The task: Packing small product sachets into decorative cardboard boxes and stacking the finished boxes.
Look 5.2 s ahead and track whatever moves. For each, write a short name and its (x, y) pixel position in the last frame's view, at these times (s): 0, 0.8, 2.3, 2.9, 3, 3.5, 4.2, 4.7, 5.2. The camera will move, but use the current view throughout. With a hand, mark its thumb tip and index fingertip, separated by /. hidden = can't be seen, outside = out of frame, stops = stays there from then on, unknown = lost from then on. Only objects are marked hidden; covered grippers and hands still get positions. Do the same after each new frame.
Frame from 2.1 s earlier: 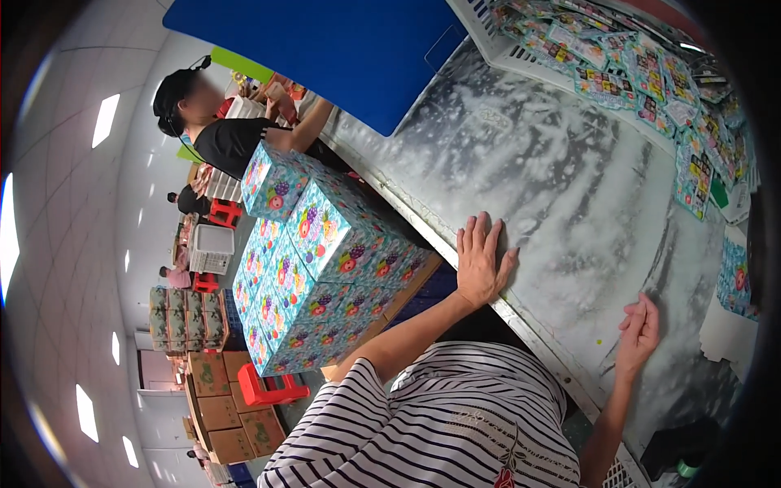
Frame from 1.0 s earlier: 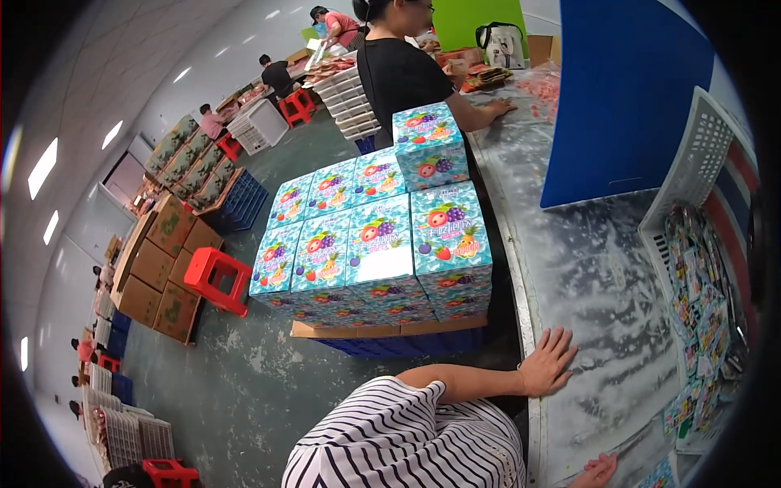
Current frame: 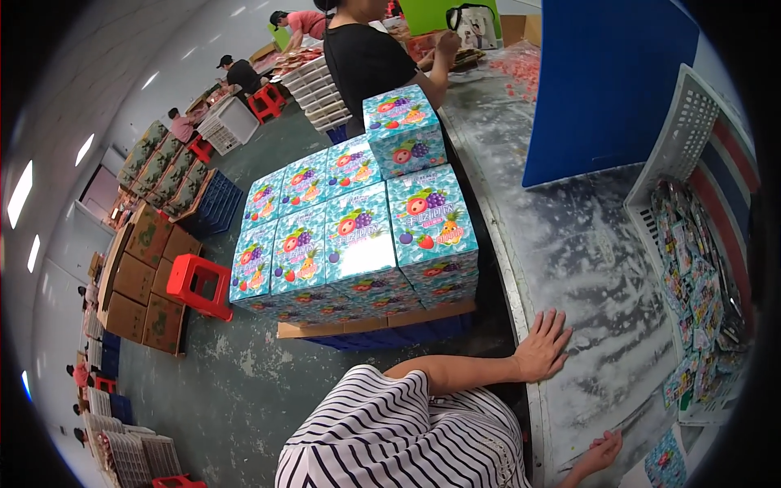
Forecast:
right hand: (616, 436)/(618, 429) (627, 344)/(641, 335) stops

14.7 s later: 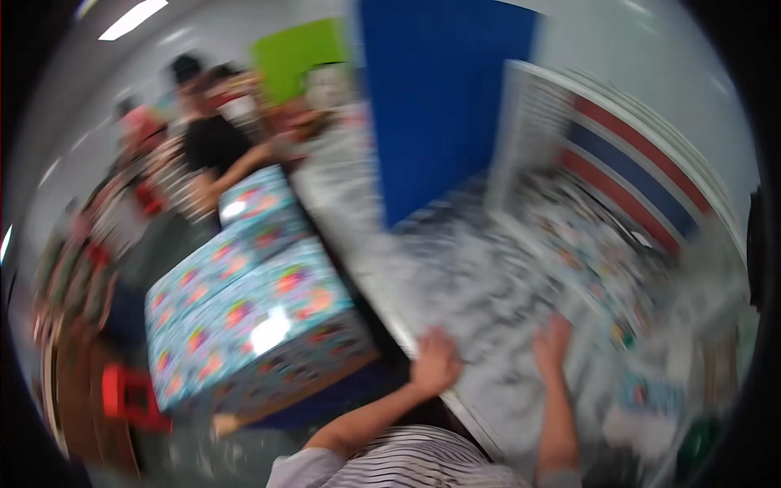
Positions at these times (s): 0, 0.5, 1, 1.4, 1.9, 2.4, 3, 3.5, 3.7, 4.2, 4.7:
turquoise fruit-print box: (261, 207) (261, 207) (261, 207) (261, 207) (261, 207) (260, 207) (450, 284) (553, 339) (557, 342) (553, 314) (556, 316)
left hand: (459, 361)/(454, 336) (456, 361)/(450, 337) (418, 343)/(407, 313) (252, 259)/(238, 244) (238, 228)/(251, 235) (252, 220)/(255, 216) (462, 339)/(437, 292) (528, 365)/(510, 339) (523, 369)/(507, 353) (534, 359)/(517, 339) (469, 371)/(470, 353)
right hand: (541, 333)/(554, 319) (537, 331)/(550, 318) (549, 321)/(560, 312) (439, 257)/(445, 247) (333, 203)/(343, 200) (297, 211)/(294, 205) (519, 352)/(517, 332) (560, 384)/(551, 378) (560, 382)/(556, 375) (581, 340)/(574, 338) (587, 340)/(615, 329)

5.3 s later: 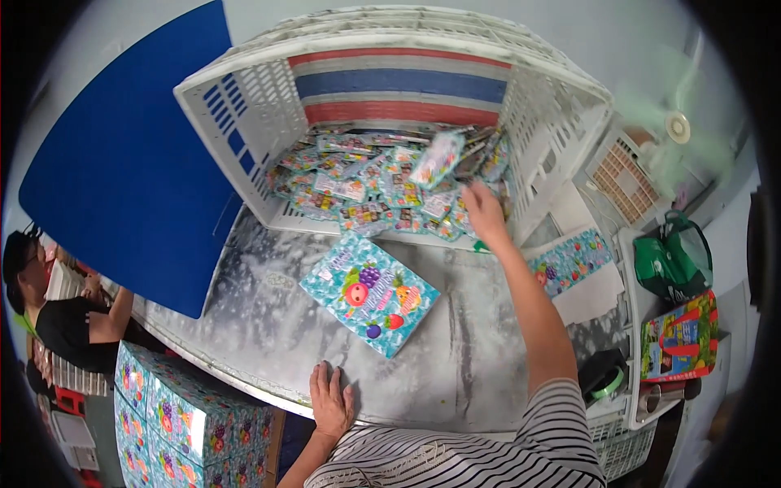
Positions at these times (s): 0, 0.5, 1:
colorful product sachet: (437, 160) (422, 184) (422, 184)
left hand: (349, 387)/(338, 369) (354, 398)/(348, 371) (342, 430)/(356, 406)
right hand: (470, 193)/(473, 191) (455, 413)/(464, 387) (449, 431)/(460, 403)

